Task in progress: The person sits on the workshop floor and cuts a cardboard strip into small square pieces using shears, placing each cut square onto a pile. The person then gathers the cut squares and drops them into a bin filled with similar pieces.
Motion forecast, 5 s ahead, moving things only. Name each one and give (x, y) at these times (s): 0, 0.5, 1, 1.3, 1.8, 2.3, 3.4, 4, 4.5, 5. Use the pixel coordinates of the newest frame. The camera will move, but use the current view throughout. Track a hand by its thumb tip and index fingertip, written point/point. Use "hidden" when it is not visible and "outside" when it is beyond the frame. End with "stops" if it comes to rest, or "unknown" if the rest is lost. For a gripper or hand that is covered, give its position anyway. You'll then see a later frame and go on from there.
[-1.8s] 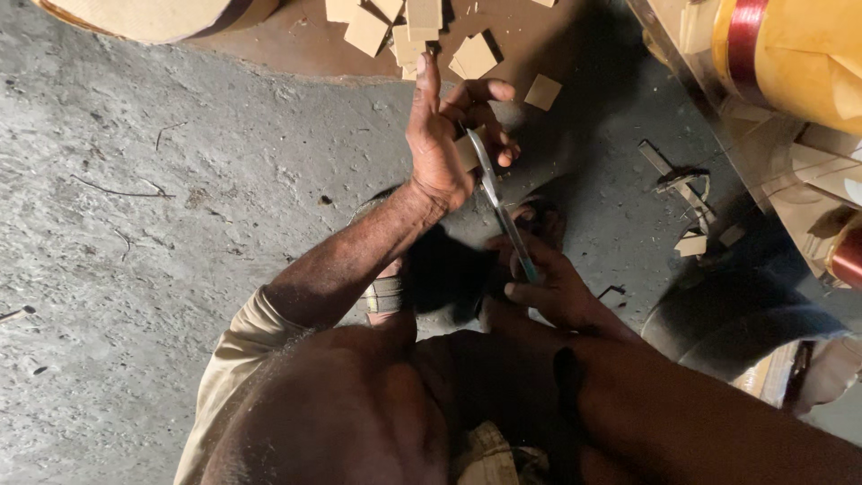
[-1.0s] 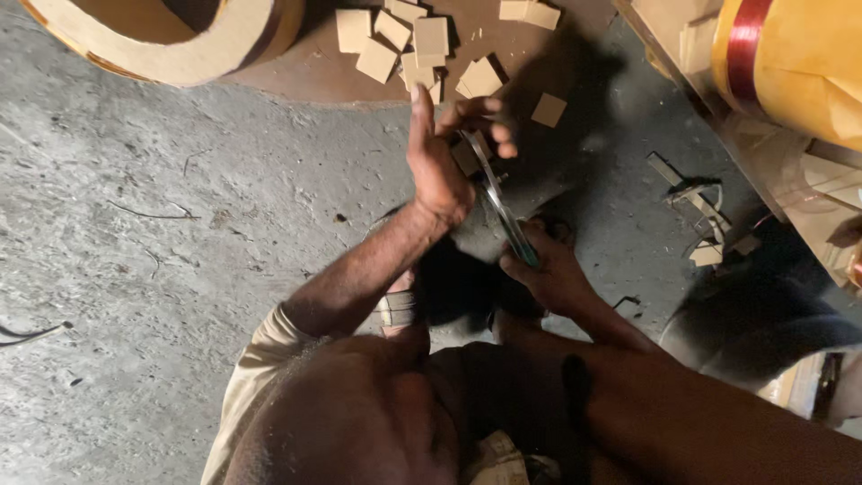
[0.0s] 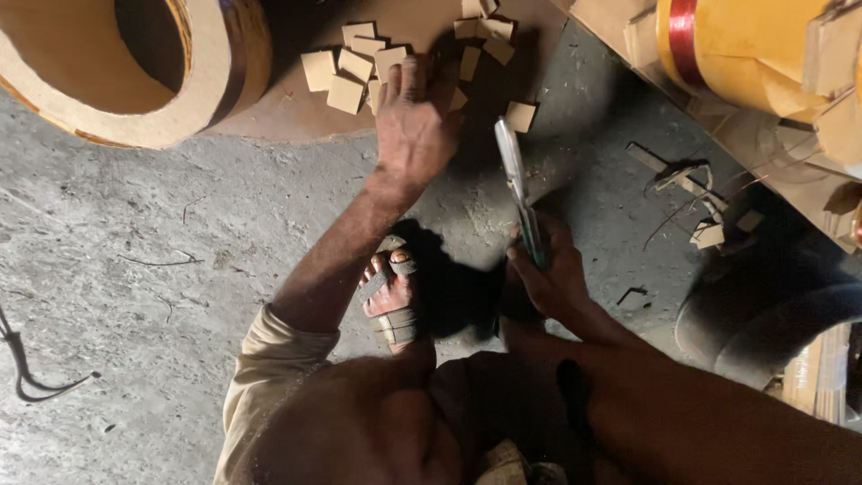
metal shears with green handles: (519, 189) (494, 203) (488, 215) (493, 209) (496, 208) (500, 210) (494, 215) (517, 183) (511, 186) (493, 202)
small cardboard square: hidden (401, 127) (435, 157) (455, 167) (462, 171) (472, 172) (470, 166) (463, 102) hidden hidden
small cardboard square: (457, 97) (457, 97) (457, 97) (457, 97) (457, 97) (457, 97) (457, 97) (457, 97) (442, 74) (376, 146)
left hand: (459, 111)/(448, 60) (427, 128)/(405, 119) (381, 112)/(449, 109) (393, 116)/(469, 118) (393, 101)/(483, 111) (415, 108)/(487, 122) (416, 132)/(471, 145) (411, 74)/(469, 79) (442, 91)/(439, 64) (392, 88)/(394, 74)
right hand: (515, 251)/(526, 225) (514, 270)/(521, 245) (512, 294)/(500, 268) (513, 285)/(516, 274) (524, 308)/(503, 259) (530, 296)/(517, 257) (495, 288)/(500, 240) (499, 256)/(510, 253) (510, 250)/(523, 231) (514, 275)/(521, 267)

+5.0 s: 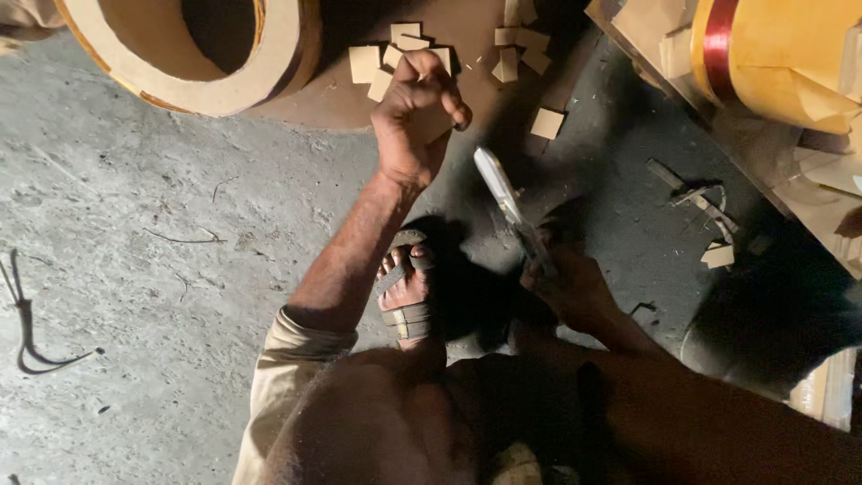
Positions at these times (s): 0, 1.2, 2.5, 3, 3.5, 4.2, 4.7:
metal shears with green handles: (510, 209) (516, 218) (532, 194) (544, 179) (506, 187) (498, 193) (500, 202)
small cardboard square: (431, 124) (505, 171) (531, 137) hidden hidden hidden hidden
small cardboard square: (440, 59) (440, 59) (440, 59) (440, 59) (413, 46) (463, 113) (461, 149)
left hand: (430, 86)/(433, 74) (465, 115)/(519, 118) (480, 91)/(530, 117) (464, 79)/(442, 24) (421, 69)/(419, 36) (461, 131)/(484, 118) (399, 71)/(483, 76)
right hand: (526, 282)/(534, 274) (529, 303)/(520, 273) (519, 249)/(526, 251) (528, 244)/(533, 239) (515, 259)/(532, 247) (507, 265)/(510, 253) (520, 278)/(527, 260)

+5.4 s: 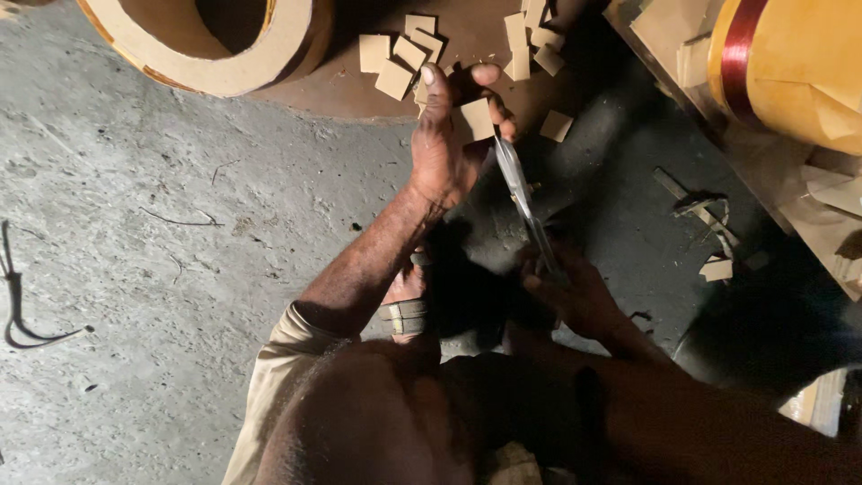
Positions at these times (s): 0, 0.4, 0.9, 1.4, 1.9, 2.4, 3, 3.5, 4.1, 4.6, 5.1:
metal shears with green handles: (521, 199) (513, 199) (514, 206) (519, 212) (515, 205) (512, 214) (556, 172) (511, 181) (500, 202) (489, 202) (490, 210)
small cardboard square: (474, 121) (496, 146) (492, 166) (497, 176) (499, 167) (511, 121) (525, 67) hidden hidden hidden hidden
small cardboard square: (447, 86) (447, 86) (447, 86) (447, 86) (447, 86) (447, 86) (447, 86) (454, 87) (447, 119) (440, 148) (446, 154)
left hand: (429, 75)/(495, 82) (460, 92)/(515, 97) (442, 83)/(521, 107) (456, 90)/(528, 123) (455, 86)/(527, 118) (456, 113)/(514, 140) (484, 36)/(521, 33) (462, 105)/(454, 69) (432, 126)/(439, 115) (451, 128)/(462, 118) (432, 99)/(460, 94)
right hand: (525, 280)/(522, 261) (519, 277)/(530, 272) (523, 295)/(522, 271) (533, 299)/(532, 248) (525, 270)/(522, 225) (505, 281)/(520, 239) (525, 242)/(530, 242) (517, 258)/(525, 247) (515, 280)/(518, 264) (512, 281)/(516, 266) (512, 286)/(512, 267)

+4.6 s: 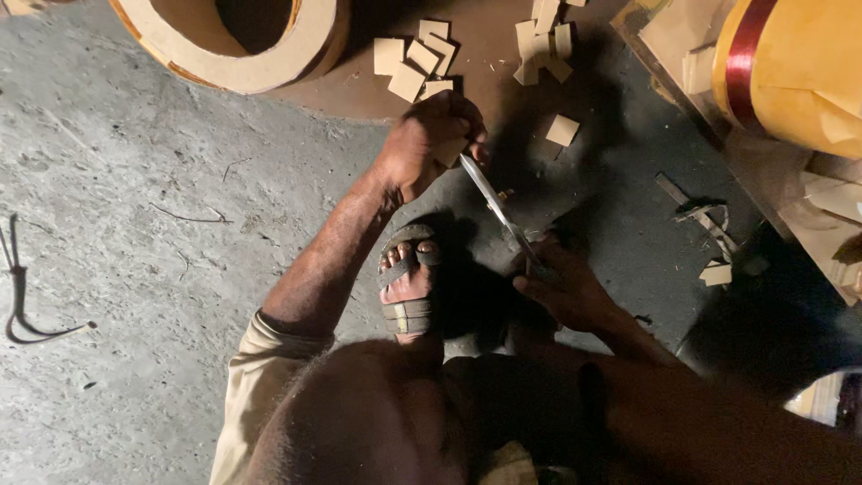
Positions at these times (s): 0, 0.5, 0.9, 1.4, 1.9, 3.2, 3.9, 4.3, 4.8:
metal shears with green handles: (494, 205) (496, 212) (492, 215) (505, 209) (515, 215) (554, 216) (562, 184) (562, 184) (519, 190)
small cardboard square: (450, 150) (455, 155) (459, 160) (472, 164) (501, 175) hidden (506, 106) hidden hidden
small cardboard square: (438, 89) (438, 89) (438, 89) (438, 89) (438, 89) (438, 89) (438, 89) (441, 95) (398, 144)
left hand: (460, 130)/(471, 121) (442, 102)/(470, 98) (469, 119)/(493, 122) (428, 88)/(495, 116) (463, 103)/(521, 134) (505, 114)/(557, 146) (464, 71)/(510, 69) (455, 110)/(448, 61) (404, 120)/(394, 115)
right hand: (516, 283)/(520, 268) (516, 288)/(516, 269) (513, 284)/(519, 270) (521, 288)/(527, 272) (523, 299)/(524, 272) (530, 290)/(538, 268) (533, 250)/(540, 255) (541, 247)/(557, 231) (528, 268)/(543, 246)

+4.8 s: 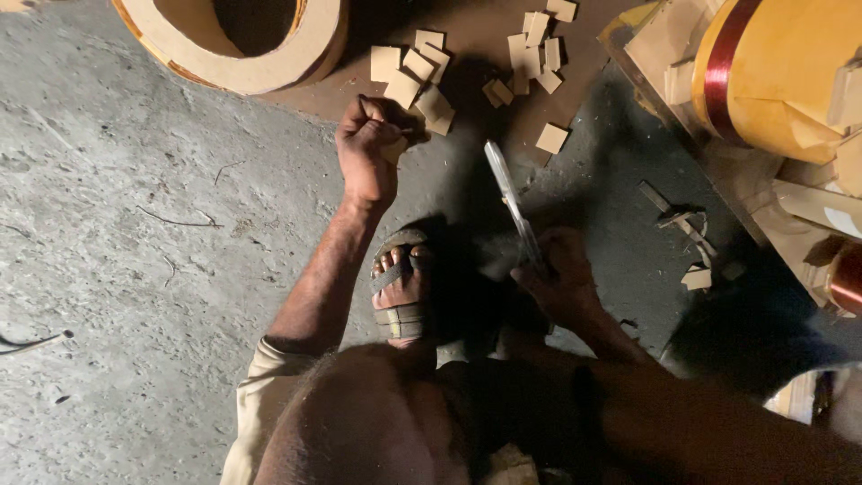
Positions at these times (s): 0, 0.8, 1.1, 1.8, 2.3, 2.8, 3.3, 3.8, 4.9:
metal shears with green handles: (509, 197) (474, 220) (483, 217) (504, 223) (504, 242) (470, 226) (468, 227) (464, 232) (484, 226)
small cardboard square: (393, 148) (443, 178) (453, 170) (486, 186) (502, 198) (465, 185) (465, 187) (460, 192) hidden
left hand: (398, 126)/(389, 121) (409, 81)/(469, 161) (392, 97)/(464, 129) (449, 115)/(500, 144) (475, 129)/(512, 167) (420, 122)/(474, 151) (425, 124)/(473, 154) (425, 135)/(468, 161) (435, 111)/(486, 141)
right hand: (518, 273)/(533, 251) (502, 294)/(506, 281) (503, 287)/(511, 276) (510, 302)/(513, 276) (513, 307)/(508, 262) (489, 305)/(482, 245) (485, 317)/(477, 252) (479, 308)/(474, 242) (473, 281)/(486, 272)

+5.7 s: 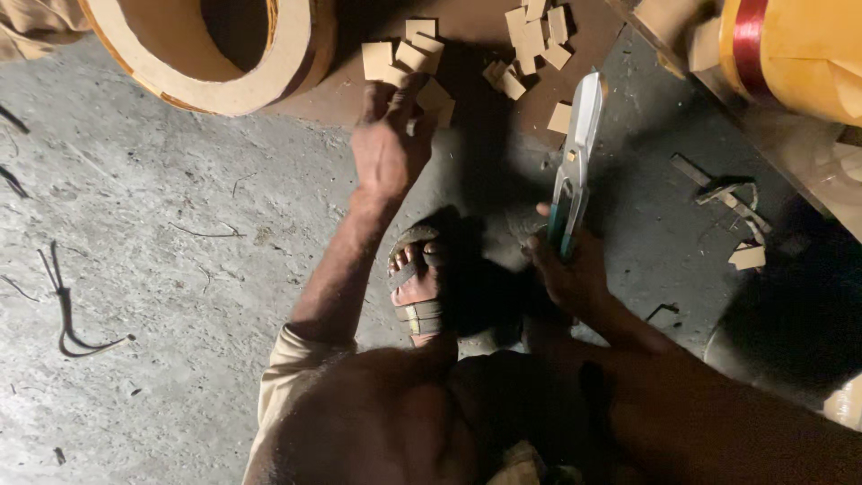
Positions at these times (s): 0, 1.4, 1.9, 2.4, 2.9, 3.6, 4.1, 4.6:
metal shears with green handles: (575, 159) (493, 199) (513, 208) (530, 213) (533, 204) (581, 167) (603, 155) (509, 201)
small cardboard square: (434, 98) (460, 161) (484, 169) (510, 177) (504, 161) hidden hidden hidden
small cardboard square: (444, 115) (444, 115) (444, 115) (444, 115) (444, 115) hidden hidden (419, 139)
left hand: (424, 112)/(418, 73) (388, 97)/(487, 100) (427, 102)/(511, 121) (463, 107)/(535, 136) (454, 104)/(528, 128) (488, 72)/(472, 34) (441, 121)/(437, 91) (379, 76)/(426, 120)
right hand: (535, 242)/(538, 213) (522, 301)/(502, 251) (536, 307)/(517, 254) (549, 300)/(535, 238) (540, 270)/(535, 246) (551, 238)/(551, 236) (563, 234)/(585, 223) (528, 278)/(527, 263)

